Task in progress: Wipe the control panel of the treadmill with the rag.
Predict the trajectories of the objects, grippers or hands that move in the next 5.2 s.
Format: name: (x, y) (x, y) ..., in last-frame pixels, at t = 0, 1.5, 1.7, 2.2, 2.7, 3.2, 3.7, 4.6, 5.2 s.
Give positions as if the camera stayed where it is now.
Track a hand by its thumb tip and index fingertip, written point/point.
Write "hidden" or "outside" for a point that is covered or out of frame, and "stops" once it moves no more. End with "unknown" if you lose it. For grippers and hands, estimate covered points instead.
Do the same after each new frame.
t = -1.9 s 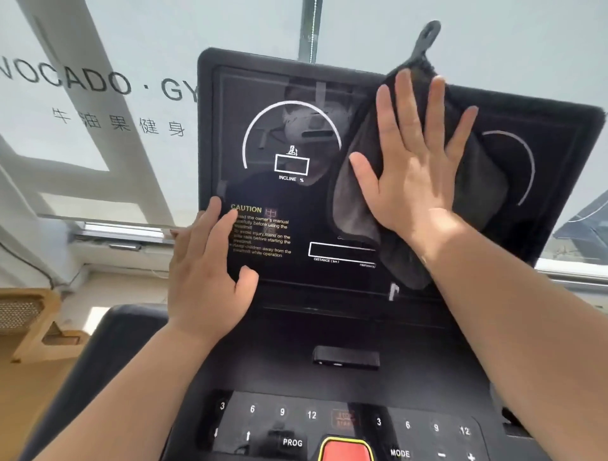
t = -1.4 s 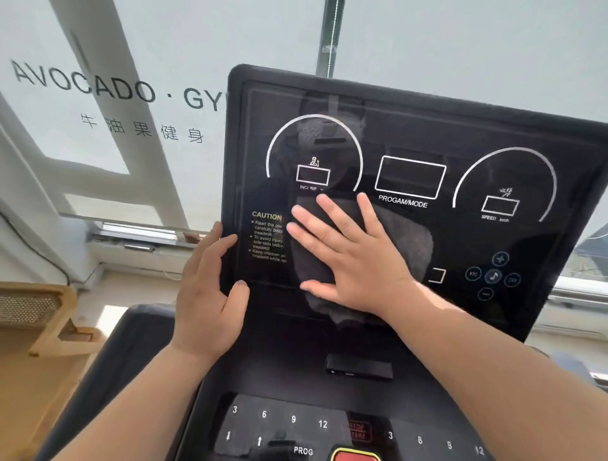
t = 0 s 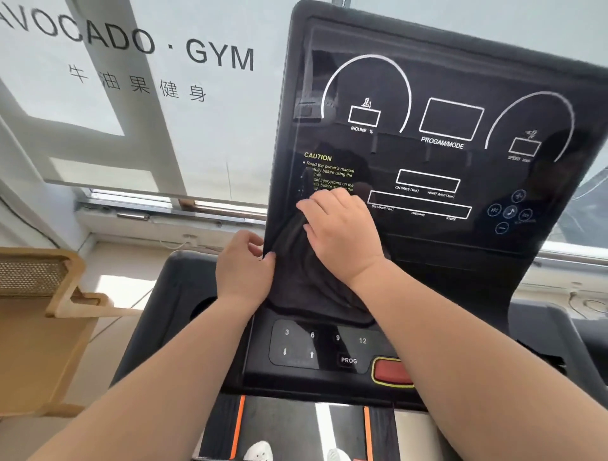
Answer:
yellow and gray rag: (318, 266) (295, 352) (285, 366) (255, 366) (278, 351) (307, 352) (357, 344) (346, 347) (397, 362)
left hand: (271, 251)/(264, 247) (245, 395)/(247, 393) (240, 410)/(246, 408) (229, 325)/(242, 321) (233, 298)/(229, 306) (245, 321)/(251, 312) (242, 310)/(257, 304) (246, 307)/(257, 295) (285, 324)/(280, 300)
right hand: (315, 218)/(308, 201) (364, 404)/(375, 389) (298, 382)/(313, 367) (243, 324)/(206, 298) (309, 352)/(308, 328) (329, 310)/(325, 299) (306, 350)/(325, 302) (290, 344)/(312, 298) (345, 365)/(368, 324)

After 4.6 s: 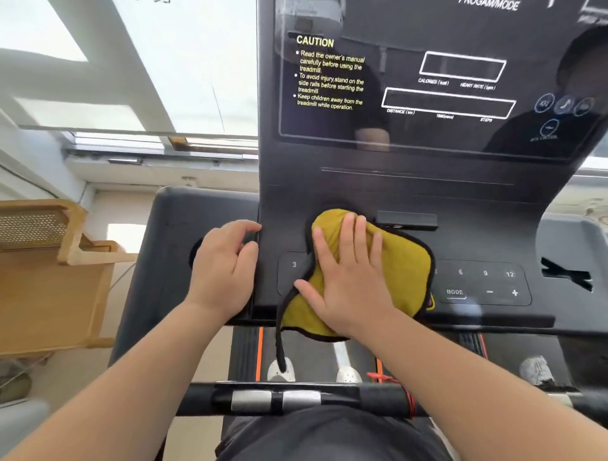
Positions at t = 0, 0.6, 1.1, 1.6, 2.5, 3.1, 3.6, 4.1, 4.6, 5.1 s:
yellow and gray rag: (359, 276) (413, 287) (359, 284) (467, 301) (547, 284) (509, 277) (516, 240) (410, 206) (454, 223) (351, 189)
left hand: (248, 241)/(259, 227) (292, 256)/(285, 232) (291, 261)/(284, 234) (361, 273)/(350, 253) (396, 253)/(373, 230) (397, 255)/(374, 228) (380, 239)/(352, 211) (338, 221)/(316, 180) (322, 213)/(306, 166) (276, 184)/(264, 126)
right hand: (299, 275)/(320, 228) (359, 292)/(382, 251) (309, 297)/(315, 251) (431, 312)/(431, 271) (498, 274)/(506, 228) (470, 280)/(467, 236) (475, 222)/(519, 178) (361, 221)/(355, 174) (431, 219)/(434, 180) (311, 201)/(309, 146)

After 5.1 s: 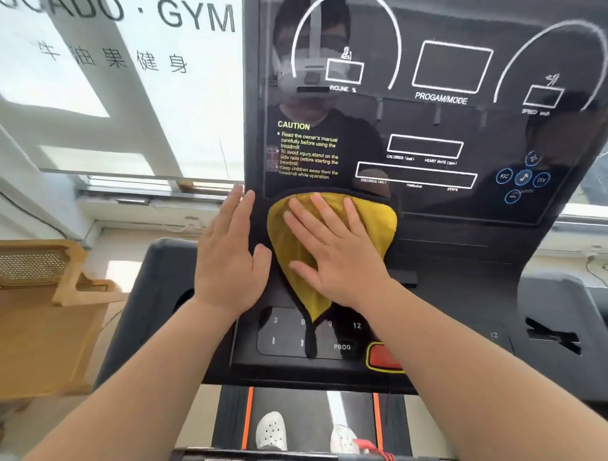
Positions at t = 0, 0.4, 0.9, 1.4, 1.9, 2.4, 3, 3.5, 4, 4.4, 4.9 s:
yellow and gray rag: (330, 249) (376, 186) (352, 36) (321, 180) (341, 51) (350, 124) (322, 178) (376, 45) (376, 187) (461, 60) (431, 164)
left hand: (258, 244)/(249, 193) (247, 193)/(241, 135) (238, 178)/(247, 129) (213, 158)/(247, 134) (215, 170)/(246, 141) (209, 159)/(245, 143) (207, 158)/(246, 138) (248, 179)/(249, 137) (303, 197)/(278, 134) (335, 209)/(319, 148) (332, 238)/(337, 195)
right hand: (293, 259)/(291, 209) (315, 207)/(335, 136) (294, 110)/(272, 6) (290, 221)/(260, 167) (271, 101)/outside (297, 160)/(282, 88) (276, 207)/(261, 148) (306, 77)/outside (321, 211)/(321, 149) (388, 108)/(389, 11) (368, 197)/(374, 122)

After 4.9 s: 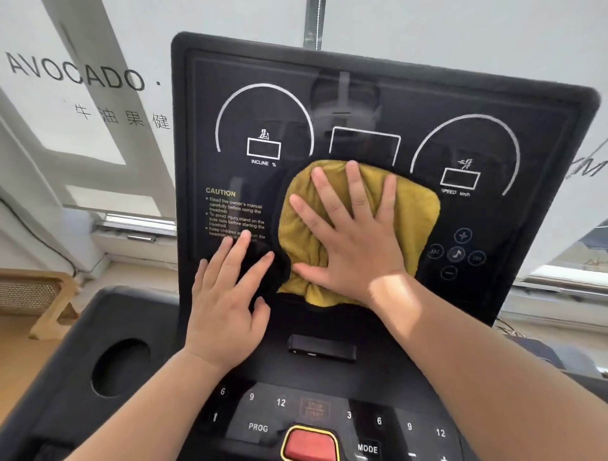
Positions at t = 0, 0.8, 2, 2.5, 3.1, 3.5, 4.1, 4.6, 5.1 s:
yellow and gray rag: (356, 233) (417, 160) (451, 274) (513, 157) (478, 274) (461, 227) (322, 254) (268, 260) (250, 250)
left hand: (259, 301)/(268, 256) (274, 314)/(267, 264) (347, 340)/(343, 307) (349, 338)/(342, 293) (342, 335)/(338, 300) (288, 334)/(281, 304) (204, 320)/(208, 288) (183, 308)/(183, 271) (163, 313)/(162, 276)
right hand: (296, 262)/(297, 191) (343, 190)/(356, 110) (392, 295)/(397, 238) (441, 185)/(471, 98) (430, 285)/(443, 222) (380, 235)/(425, 162) (263, 271)/(285, 204) (224, 274)/(222, 217) (197, 269)/(205, 200)

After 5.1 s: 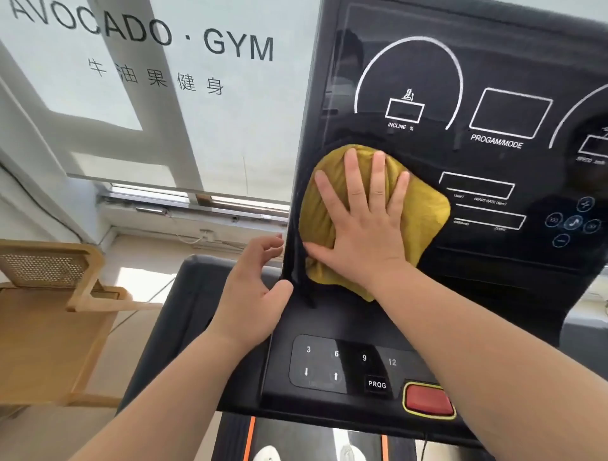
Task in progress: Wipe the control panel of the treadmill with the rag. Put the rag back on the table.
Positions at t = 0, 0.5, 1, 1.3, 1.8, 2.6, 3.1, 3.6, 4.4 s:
yellow and gray rag: (369, 219) (328, 238) (316, 301) (271, 380) outside hidden hidden hidden hidden
left hand: (283, 281)/(286, 244) (274, 244)/(278, 238) (277, 252)/(280, 257) (241, 310)/(246, 306) outside unknown
right hand: (306, 238)/(323, 167) (298, 252)/(298, 193) (343, 307)/(337, 261) (326, 362)/(320, 341) outside unknown

